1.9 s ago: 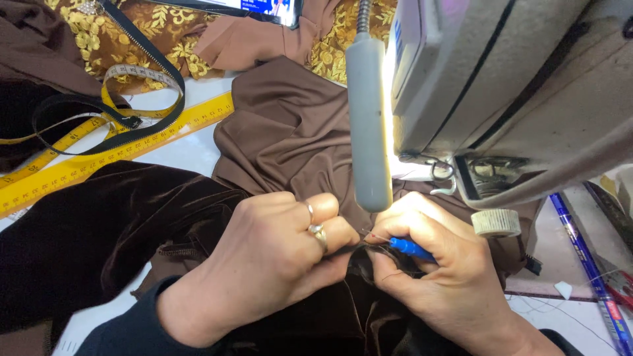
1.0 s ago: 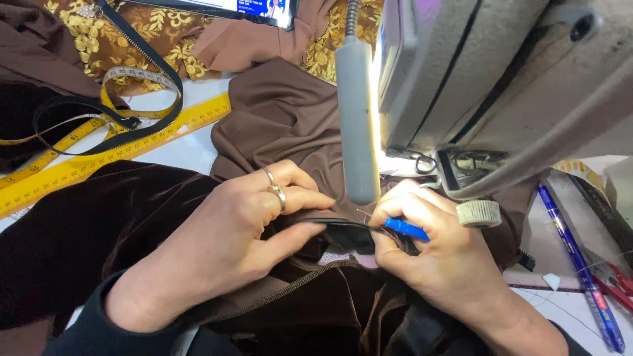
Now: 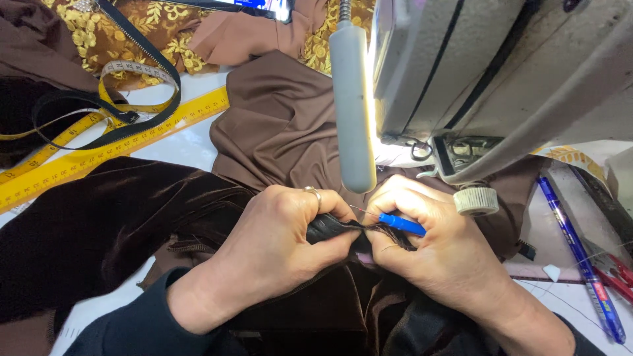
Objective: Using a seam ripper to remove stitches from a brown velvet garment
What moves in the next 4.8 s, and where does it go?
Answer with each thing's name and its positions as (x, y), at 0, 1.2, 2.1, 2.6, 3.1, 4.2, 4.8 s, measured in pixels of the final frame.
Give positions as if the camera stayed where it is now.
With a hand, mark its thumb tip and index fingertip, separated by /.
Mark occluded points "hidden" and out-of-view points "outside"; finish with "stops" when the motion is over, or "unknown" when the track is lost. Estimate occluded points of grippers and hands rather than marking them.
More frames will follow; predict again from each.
blue seam ripper: (399, 223) (399, 225) (399, 244) (416, 247) (415, 244) (414, 248) (434, 227)
left hand: (358, 241)/(355, 226) (354, 243)/(354, 227) (353, 236)/(352, 231) (347, 239)/(333, 222) (339, 245)/(341, 232) (345, 251)/(349, 234) (366, 254)/(348, 272)
right hand: (370, 234)/(371, 228) (368, 228)/(370, 228) (373, 237)/(370, 231) (393, 259)/(398, 246) (385, 242)/(372, 217) (378, 242)/(361, 230) (403, 221)/(394, 208)

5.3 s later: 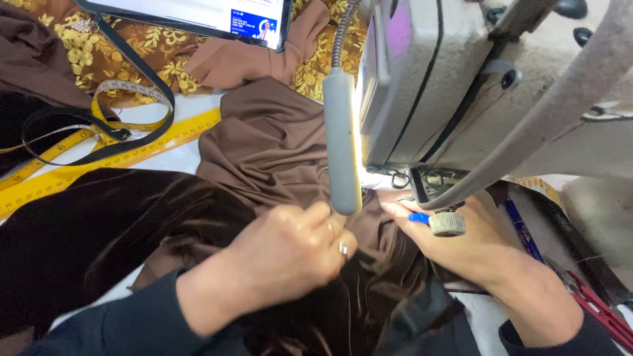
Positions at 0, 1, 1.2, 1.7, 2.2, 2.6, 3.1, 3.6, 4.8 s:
blue seam ripper: (418, 218) (499, 263) (519, 274) stops
brown velvet garment with lining: (302, 247) (305, 255) (301, 253) (305, 252) (304, 254) (306, 257) (305, 285) (306, 277) (299, 273)
left hand: (343, 239)/(331, 251) (332, 242)/(323, 255) (340, 256)/(327, 268) (337, 263)/(329, 274) (336, 257)/(327, 275) (339, 261)/(326, 265) (331, 266)/(342, 255) (347, 259)/(348, 251) (320, 243)/(321, 247)
right hand: (393, 209)/(390, 199) (408, 245)/(383, 224) (375, 217)/(360, 201) (369, 221)/(360, 218) (387, 216)/(392, 234) (419, 214)/(425, 203) (383, 267)/(352, 249) (379, 262)/(373, 265) (360, 276)/(365, 279)

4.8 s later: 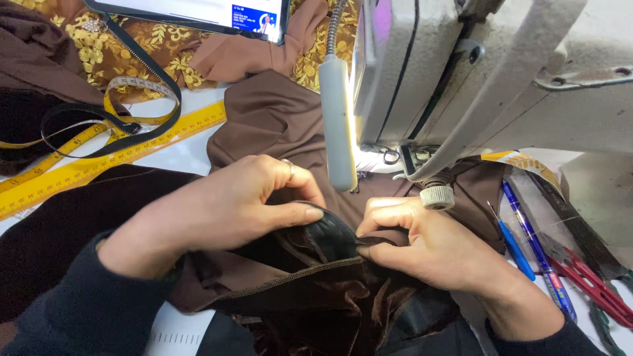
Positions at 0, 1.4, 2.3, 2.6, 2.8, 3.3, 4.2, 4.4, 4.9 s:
brown velvet garment with lining: (302, 247) (309, 242) (305, 240) (305, 240) (304, 240) (304, 238) (305, 235) (307, 240) (303, 263)
left hand: (320, 217)/(321, 223) (351, 246)/(339, 240) (341, 221)/(312, 254) (337, 224)/(326, 244) (340, 224)/(322, 246) (344, 228)/(323, 249) (324, 224)/(317, 254) (343, 225)/(327, 242) (340, 262)/(318, 254)
right hand: (359, 251)/(364, 254) (361, 235)/(358, 238) (356, 241)/(360, 243) (353, 242)/(353, 236) (354, 245)/(353, 236) (353, 243)/(359, 239) (350, 240)/(355, 233) (349, 240)/(355, 232) (360, 266)/(372, 265)

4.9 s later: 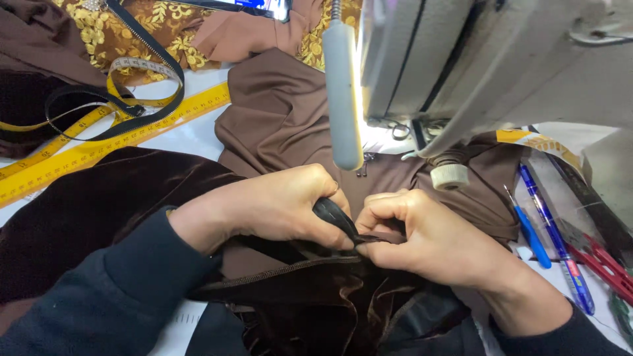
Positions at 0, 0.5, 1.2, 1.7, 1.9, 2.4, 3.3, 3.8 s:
brown velvet garment with lining: (307, 247) (314, 245) (322, 232) (309, 217) (283, 198) (288, 211) (228, 188) (154, 176)
left hand: (344, 247)/(322, 239) (334, 256)/(340, 247) (339, 264)/(340, 248) (327, 223)/(314, 212) (293, 201)/(283, 196) (321, 239)/(312, 225) (211, 170)/(198, 177) (166, 118)/(179, 113)
right hand: (366, 251)/(377, 250) (368, 247)/(364, 232) (409, 182)/(396, 179) (418, 184)/(399, 171) (438, 177)/(414, 166) (403, 176)/(380, 158) (428, 182)/(390, 184) (213, 198)/(208, 149)

